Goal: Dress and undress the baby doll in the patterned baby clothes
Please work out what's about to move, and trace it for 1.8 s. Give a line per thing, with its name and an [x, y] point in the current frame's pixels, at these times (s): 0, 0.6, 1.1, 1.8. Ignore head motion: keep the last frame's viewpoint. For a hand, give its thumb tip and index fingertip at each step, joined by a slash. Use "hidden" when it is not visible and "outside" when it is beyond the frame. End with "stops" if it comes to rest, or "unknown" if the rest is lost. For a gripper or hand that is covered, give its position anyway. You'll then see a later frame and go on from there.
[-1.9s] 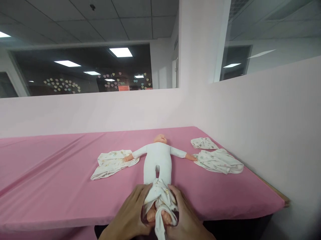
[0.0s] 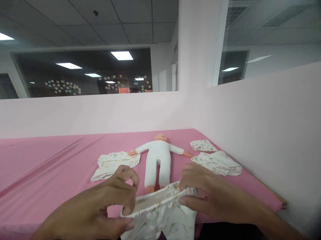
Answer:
patterned baby pants: [160, 215] [161, 210] [166, 210] [168, 207]
left hand: [129, 220]/[125, 220] [134, 191]/[130, 201] [134, 189]/[139, 190] [152, 189]/[140, 205]
right hand: [182, 197]/[187, 200] [189, 183]/[197, 188] [191, 192]/[199, 192] [178, 178]/[195, 184]

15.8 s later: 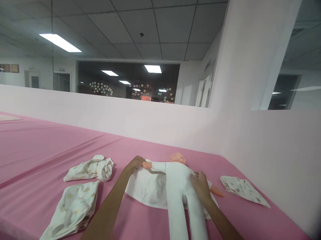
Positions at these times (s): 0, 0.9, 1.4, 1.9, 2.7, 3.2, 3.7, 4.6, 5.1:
baby doll in white bodysuit: [180, 181] [179, 178] [181, 183] [186, 184] [174, 183] [174, 181] [171, 181] [173, 186] [175, 190]
white baby shirt with gray-green print: [150, 187] [154, 185] [159, 179] [161, 182] [185, 196] [187, 197] [190, 196] [193, 194] [180, 191]
left hand: [148, 157]/[147, 160] [165, 172]/[170, 169] [164, 188]/[168, 182] [183, 170]/[184, 169] [197, 183]/[195, 177] [198, 183]/[194, 177] [203, 182]/[198, 179] unknown
right hand: [188, 171]/[187, 167] [161, 161]/[163, 159] [168, 161]/[170, 161] [214, 209]/[219, 216] [238, 189]/[239, 193] [203, 181]/[205, 178] [205, 176]/[208, 179] [192, 176]/[189, 166] [185, 190]/[180, 178]

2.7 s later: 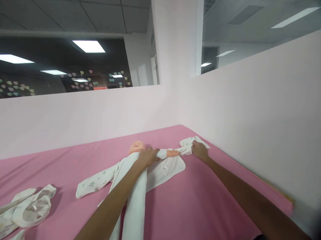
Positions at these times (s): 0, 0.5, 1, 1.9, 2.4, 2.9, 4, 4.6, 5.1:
baby doll in white bodysuit: [134, 170] [132, 170] [133, 169] [133, 175] [133, 179] stops
white baby shirt with gray-green print: [155, 172] [156, 172] [159, 169] [155, 170] [144, 173] [136, 173] [136, 172] [137, 175] [137, 175]
right hand: [191, 145]/[193, 147] [167, 151]/[168, 148] [167, 147]/[170, 148] [151, 154]/[147, 147] [145, 171]/[139, 162] [136, 166]/[130, 161] [135, 149]/[136, 154] [136, 151]/[135, 155] [136, 153]/[135, 155]

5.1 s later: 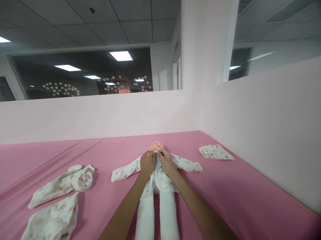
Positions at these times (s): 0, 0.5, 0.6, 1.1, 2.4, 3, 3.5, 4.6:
white baby shirt with gray-green print: [157, 172] [156, 173] [156, 173] [156, 172] [158, 165] stops
left hand: [154, 152]/[155, 157] [154, 155]/[155, 157] [154, 154]/[154, 158] [153, 153]/[152, 158] [152, 162]/[153, 161] [151, 161]/[153, 164] [152, 163]/[154, 166] [152, 160]/[153, 165]
right hand: [158, 151]/[156, 154] [157, 153]/[154, 153] [157, 153]/[153, 154] [157, 155]/[153, 152] [164, 160]/[162, 164] [160, 159]/[158, 161] [158, 161]/[153, 161] [157, 165]/[154, 161]

